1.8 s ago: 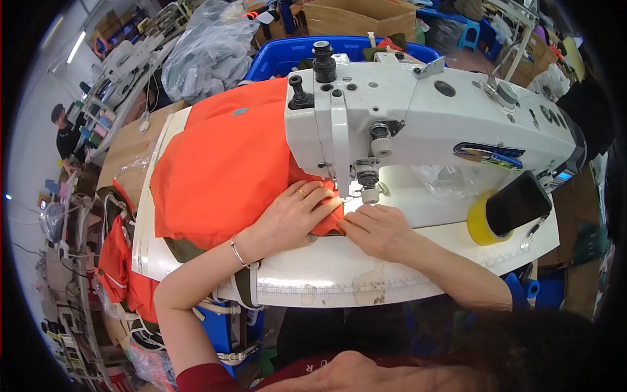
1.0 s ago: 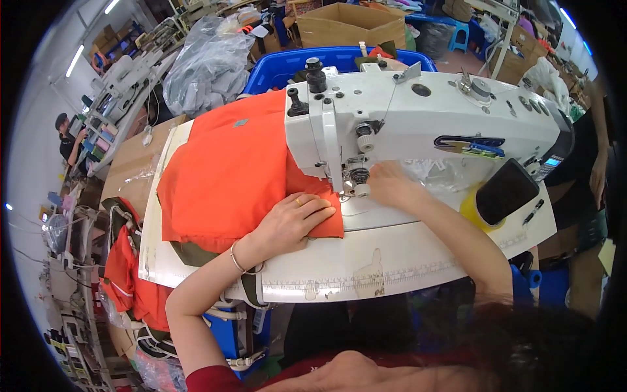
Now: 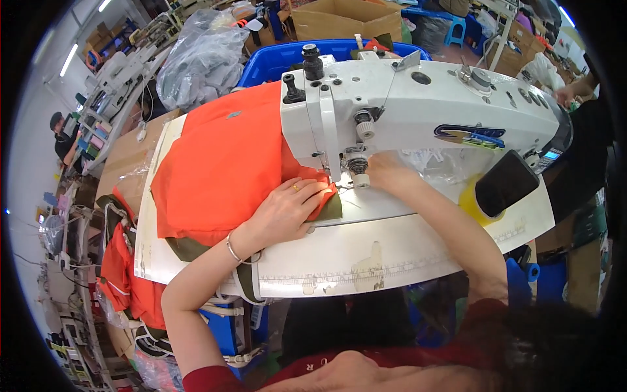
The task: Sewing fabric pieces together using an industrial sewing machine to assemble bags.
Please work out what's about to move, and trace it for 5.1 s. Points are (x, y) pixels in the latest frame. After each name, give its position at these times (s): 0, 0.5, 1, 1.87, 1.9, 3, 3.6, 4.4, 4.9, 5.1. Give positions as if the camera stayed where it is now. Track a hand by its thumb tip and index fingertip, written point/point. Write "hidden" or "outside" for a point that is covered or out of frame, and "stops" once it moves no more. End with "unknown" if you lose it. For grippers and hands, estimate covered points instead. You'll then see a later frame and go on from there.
orange fabric bag panel with white zipper: (225, 165) (225, 159) (225, 162) (227, 152) (227, 153) (216, 159) (234, 222) (231, 258) (224, 268) (224, 268)
left hand: (311, 221)/(328, 191) (303, 218)/(319, 206) (311, 223)/(321, 208) (310, 187)/(320, 181) (310, 188)/(320, 181) (314, 176)/(313, 171) (251, 241)/(245, 227) (140, 256)/(134, 248) (314, 238)/(317, 206) (322, 243)/(324, 212)
right hand: (367, 180)/(368, 175) (361, 203)/(351, 199) (349, 219)/(339, 209) (345, 215)/(336, 198) (345, 214)/(336, 199) (351, 209)/(341, 197) (367, 216)/(360, 211) (320, 311)/(317, 290) (309, 325)/(307, 326) (311, 331)/(306, 335)

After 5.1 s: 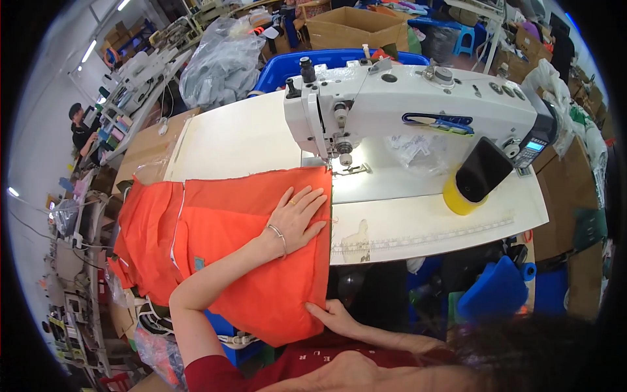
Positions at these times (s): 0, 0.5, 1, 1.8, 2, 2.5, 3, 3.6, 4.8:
orange fabric bag panel with white zipper: (233, 240) (236, 246) (232, 272) (230, 296) (226, 301) (219, 300) (238, 261) (234, 266) (239, 247)
left hand: (320, 223)/(323, 195) (308, 234)/(316, 209) (302, 369)/(309, 367) (288, 375)/(296, 375) (273, 376)/(279, 376) (274, 350)/(266, 335) (169, 320)/(181, 303) (163, 308)/(162, 303) (159, 297)/(164, 295)
right hand: (306, 308)/(302, 313) (305, 333)/(305, 331) (296, 348)/(293, 346) (317, 373)/(304, 369) (299, 381)/(289, 374) (276, 391)/(260, 387) (327, 361)/(322, 359) (322, 360)/(316, 358) (335, 336)/(326, 333)

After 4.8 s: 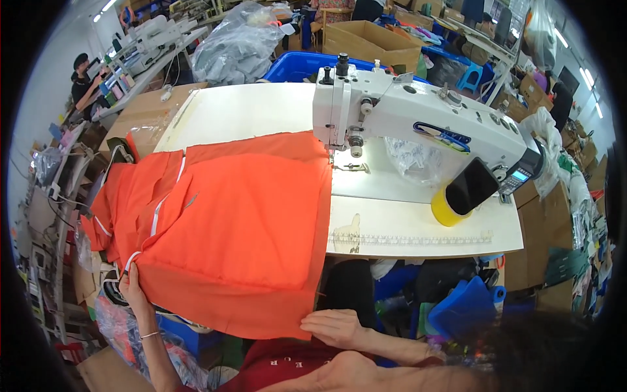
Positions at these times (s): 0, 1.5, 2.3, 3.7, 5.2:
orange fabric bag panel with white zipper: (227, 223) (230, 211) (238, 180) (241, 163) (236, 147)
left hand: (131, 263)/(137, 263) (134, 248)/(137, 241) (142, 205)/(146, 195) (145, 176)/(144, 170) (309, 198)/(321, 178)
right hand: (311, 328)/(304, 324) (318, 310)/(309, 303) (331, 268)/(318, 255) (333, 249)/(322, 235) (332, 193)/(329, 186)

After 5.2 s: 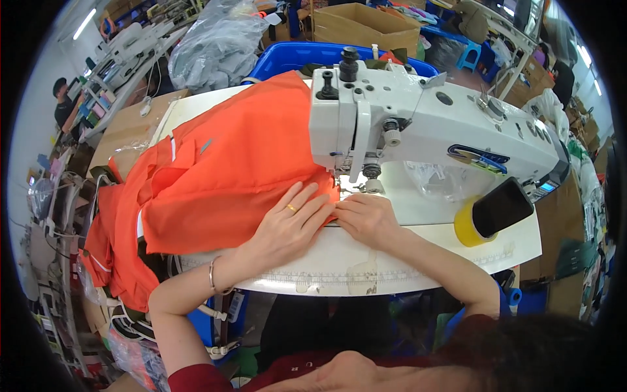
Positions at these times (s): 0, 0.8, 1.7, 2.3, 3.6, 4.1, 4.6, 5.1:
orange fabric bag panel with white zipper: (220, 176) (234, 171) (224, 159) (221, 158) (206, 165) (202, 166) (200, 173) (188, 184)
left hand: (315, 229)/(326, 207) (309, 224)/(319, 214) (308, 208)/(323, 200) (308, 203)/(325, 194) (318, 182)/(328, 178) (320, 178)/(329, 174) (312, 177)/(326, 170) (174, 179)/(173, 165)
right hand: (341, 217)/(337, 211) (341, 244)/(340, 234) (340, 228)/(337, 216) (343, 224)/(337, 213) (347, 214)/(341, 202) stops

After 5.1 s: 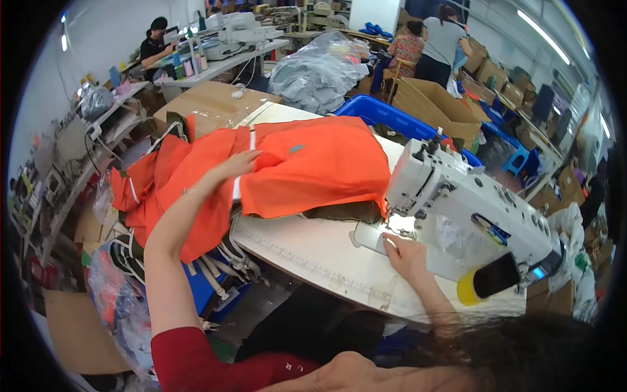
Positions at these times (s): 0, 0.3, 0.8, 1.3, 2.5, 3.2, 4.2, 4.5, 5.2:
orange fabric bag panel with white zipper: (274, 171) (267, 222) (284, 234) (298, 244) (296, 255) (307, 250) (288, 252) (283, 241) (298, 231)
left hand: (267, 161)/(270, 150) (204, 226)/(194, 208) (328, 215)/(336, 190) (367, 242)/(378, 225) (374, 248)/(381, 242) (381, 235)/(389, 231) (187, 174)/(185, 171) (207, 141)/(210, 140) (220, 137)/(217, 137)
right hand: (391, 247)/(391, 240) (328, 331)/(331, 315) (286, 302)/(287, 291) (270, 327)/(266, 305) (302, 349)/(295, 332) (318, 335)/(313, 319) (340, 331)/(336, 319) (330, 325)/(330, 313) (330, 325)/(329, 315)

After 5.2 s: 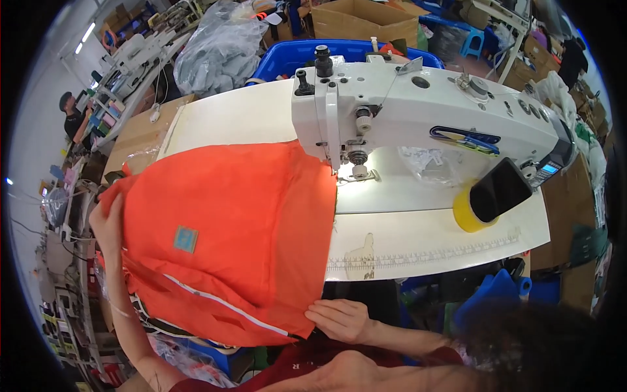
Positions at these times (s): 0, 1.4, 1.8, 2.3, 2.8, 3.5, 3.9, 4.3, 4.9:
orange fabric bag panel with white zipper: (230, 243) (251, 231) (250, 229) (250, 226) (251, 224) (250, 227) (247, 237) (228, 232) (244, 225)
left hand: (121, 197)/(121, 198) (329, 197)/(337, 184) (327, 197)/(332, 184) (327, 194)/(331, 182) (325, 192)/(331, 182) (164, 268)/(162, 262) (155, 262)/(161, 268) (131, 217)/(133, 223) (150, 256)/(149, 267)
right hand: (318, 316)/(308, 311) (335, 304)/(323, 297) (335, 305)/(325, 298) (334, 301)/(324, 295) (337, 297)/(328, 292) (345, 291)/(332, 280) (343, 301)/(331, 289) (322, 299)/(317, 290) (337, 303)/(327, 296)

